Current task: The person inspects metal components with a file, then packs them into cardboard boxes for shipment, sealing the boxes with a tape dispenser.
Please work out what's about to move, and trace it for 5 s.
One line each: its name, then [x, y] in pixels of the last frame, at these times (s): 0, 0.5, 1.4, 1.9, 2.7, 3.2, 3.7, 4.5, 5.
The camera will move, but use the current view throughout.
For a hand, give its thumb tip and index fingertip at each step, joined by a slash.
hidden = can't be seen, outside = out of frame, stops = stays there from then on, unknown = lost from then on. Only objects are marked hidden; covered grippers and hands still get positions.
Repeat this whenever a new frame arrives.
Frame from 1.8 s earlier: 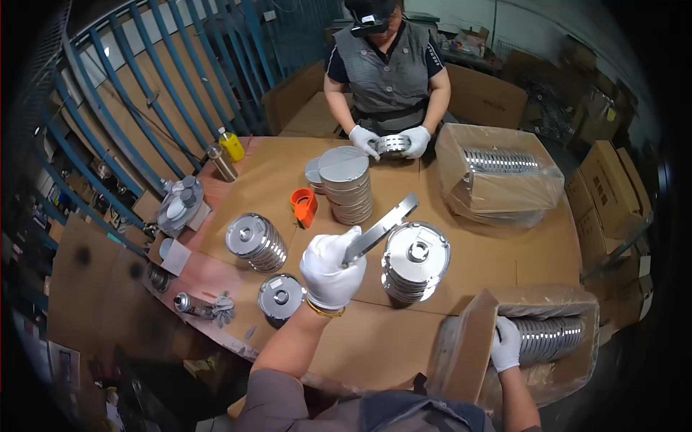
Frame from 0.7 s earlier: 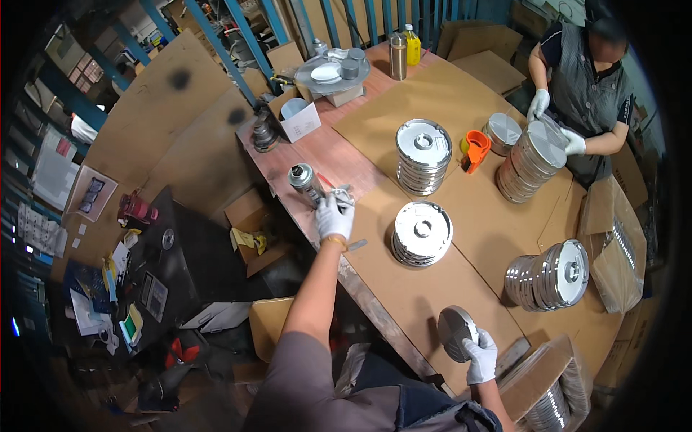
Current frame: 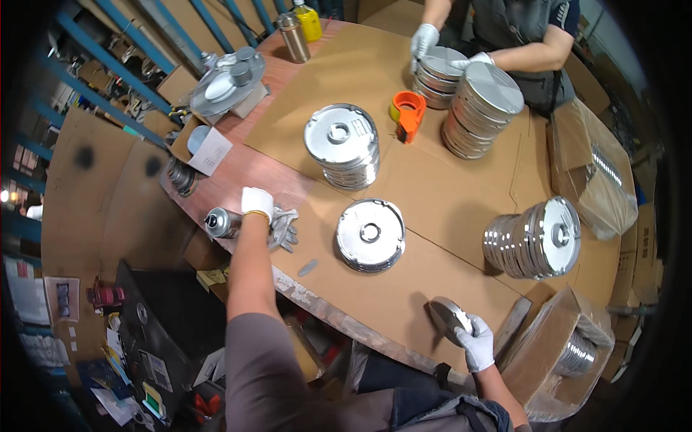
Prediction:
metal file with red handle: [258, 203] [262, 193] [425, 332] [444, 325] [431, 332] [439, 323] [435, 331] [443, 321] [435, 329]
left hand: [264, 204]/[261, 202] [232, 206]/[238, 169] [410, 360]/[420, 339] [416, 352]/[438, 332] [403, 357]/[421, 340] [408, 355]/[432, 332] [406, 362]/[427, 339] [415, 353]/[437, 329] [406, 360]/[427, 337]
right hand: [456, 330]/[460, 317] [453, 319]/[460, 309] [436, 329]/[440, 328] [441, 328]/[444, 325] [438, 330]/[449, 327] [438, 325]/[449, 325] [441, 324]/[452, 326] [434, 327]/[449, 327] [435, 326]/[448, 324]

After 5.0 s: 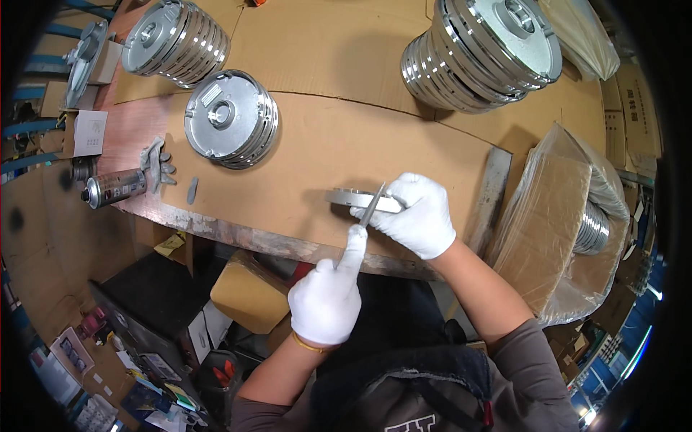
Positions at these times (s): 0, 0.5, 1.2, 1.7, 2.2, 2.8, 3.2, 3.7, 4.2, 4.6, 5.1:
metal file with red handle: [367, 217] [360, 221] [344, 198] [357, 210] [348, 208] [363, 212] [365, 210] [363, 215] [365, 213] [361, 219] [366, 201]
left hand: [337, 274]/[354, 232] [328, 275]/[342, 240] [320, 244]/[326, 207] [293, 244]/[333, 219] [306, 242]/[329, 215] [303, 242]/[341, 219] [308, 234]/[346, 209] [303, 245]/[341, 219] [305, 241]/[346, 217] [305, 246]/[344, 222] [311, 229]/[348, 204]
right hand: [366, 212]/[386, 206] [364, 216]/[385, 217] [367, 224]/[392, 212] [367, 228]/[386, 206] [368, 225]/[395, 208] [366, 230]/[394, 212] [368, 230]/[397, 212] [367, 231]/[396, 212] [369, 226]/[396, 208] stops

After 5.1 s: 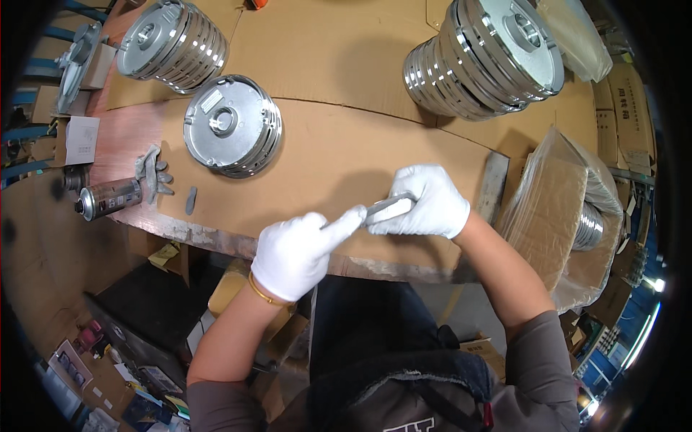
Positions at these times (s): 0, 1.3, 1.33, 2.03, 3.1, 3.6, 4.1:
round silver metal disc: [384, 212] [378, 221] [377, 222] [396, 225] outside outside hidden
metal file with red handle: [373, 210] [361, 211] [346, 204] hidden hidden hidden hidden
left hand: [318, 240]/[355, 214] [331, 229]/[355, 211] [323, 227]/[341, 207] [185, 213]/[171, 200] outside outside unknown
right hand: [375, 233]/[399, 213] [374, 242]/[401, 222] [375, 244]/[401, 224] [471, 212]/[421, 220] [443, 257]/[427, 255] [438, 285]/[427, 276] [444, 271]/[433, 265]

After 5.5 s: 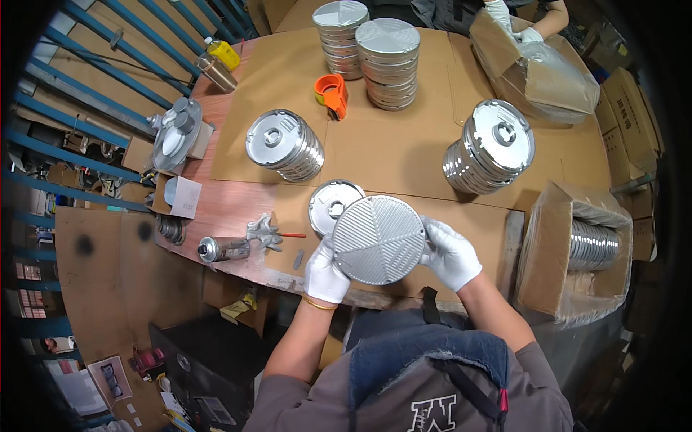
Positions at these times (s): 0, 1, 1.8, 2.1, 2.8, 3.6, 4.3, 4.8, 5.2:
round silver metal disc: [377, 240] [463, 262] [447, 260] [445, 260] [471, 269] [477, 264] hidden hidden hidden
round silver metal disc: [335, 207] [333, 209] [369, 226] [390, 230] [445, 262] [459, 260] hidden hidden hidden
round silver metal disc: hidden hidden hidden [345, 212] [346, 208] [430, 253] [466, 277] [458, 275] [453, 274]
round silver metal disc: hidden hidden hidden hidden [350, 217] [350, 217] [351, 212] [366, 221] [391, 231]
left hand: [327, 237]/[345, 230] [343, 241]/[339, 226] [315, 230]/[337, 217] [345, 241]/[359, 236] [340, 228]/[337, 223] [427, 304]/[426, 289] [350, 237]/[345, 233] [311, 230]/[333, 217] [344, 255]/[358, 242]
right hand: [433, 227]/[415, 219] [477, 221]/[416, 224] [469, 224]/[427, 232] [456, 227]/[418, 232] [463, 234]/[433, 230] [418, 249]/[407, 246] [473, 245]/[440, 240] [470, 245]/[435, 249] [460, 254]/[433, 245]

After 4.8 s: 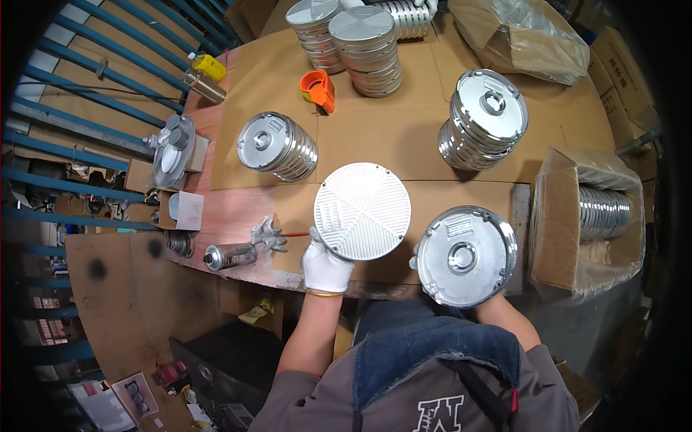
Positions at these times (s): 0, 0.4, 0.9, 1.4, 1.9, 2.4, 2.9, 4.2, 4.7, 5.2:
round silver metal disc: hidden hidden hidden [581, 300] [598, 272] [561, 273] [564, 275] hidden hidden hidden
round silver metal disc: hidden hidden hidden [573, 288] [601, 258] [561, 263] [563, 267] hidden hidden hidden
round silver metal disc: [463, 257] [458, 257] [512, 267] [566, 275] [604, 244] [564, 253] [565, 257] hidden hidden hidden
round silver metal disc: [362, 212] [382, 218] [481, 255] [573, 262] [617, 233] [575, 244] [573, 247] hidden hidden hidden
round silver metal disc: [492, 104] [492, 104] [492, 104] [492, 104] [492, 104] [492, 104] [488, 105] [589, 230] [586, 241] [585, 237]
round silver metal disc: hidden hidden hidden hidden hidden hidden hidden [474, 109] [510, 162] [525, 175]
left hand: [309, 227]/[330, 211] [338, 248]/[352, 233] [464, 328]/[472, 299] [549, 355]/[567, 223] [594, 253]/[583, 217] [538, 216]/[529, 201] [479, 145]/[487, 128] [467, 150]/[476, 133] [460, 152]/[472, 140] [482, 170]/[494, 161]
right hand: [473, 225]/[435, 232] [462, 234]/[434, 228] [460, 251]/[432, 244] [565, 263]/[540, 248] [593, 284]/[625, 232] [578, 261]/[575, 239] [575, 255]/[578, 243] [585, 196]/[564, 182] [588, 215]/[556, 197] [579, 210]/[553, 194]

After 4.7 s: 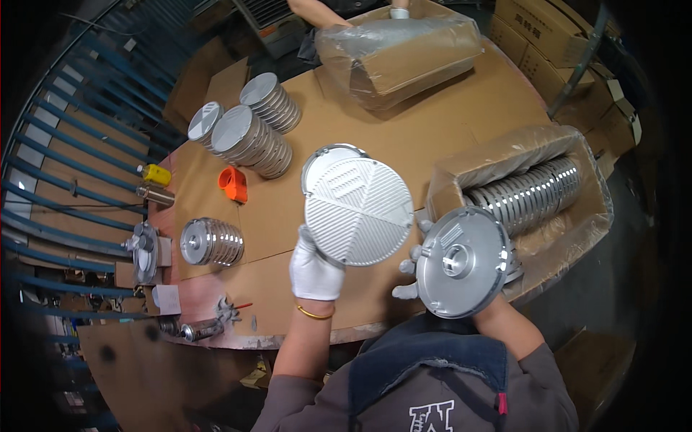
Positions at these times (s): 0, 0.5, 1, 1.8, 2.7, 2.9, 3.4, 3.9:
round silver metal disc: [461, 261] [453, 260] [484, 273] [476, 276] [503, 281] [505, 277] [492, 279] [488, 284]
round silver metal disc: [358, 212] [368, 221] [448, 267] [440, 270] [490, 280] [493, 276] [481, 275] [468, 276]
round silver metal disc: [333, 167] [333, 167] [334, 175] [354, 223] [447, 277] [444, 273] [437, 273] [458, 264]
round silver metal disc: hidden hidden hidden [337, 174] [338, 182] [338, 195] [352, 223] [451, 249]
left hand: [293, 228]/[315, 208] [309, 239]/[331, 222] [355, 207]/[348, 191] [296, 237]/[321, 216] [346, 214]/[342, 201] [302, 222]/[310, 206] [299, 244]/[319, 222] [416, 296]/[414, 289]
right hand: [474, 225]/[423, 224] [455, 226]/[412, 225] [467, 236]/[426, 234] [450, 255]/[423, 239] [460, 253]/[419, 244] [461, 251]/[420, 241] [435, 266]/[412, 247] [473, 268]/[449, 242]

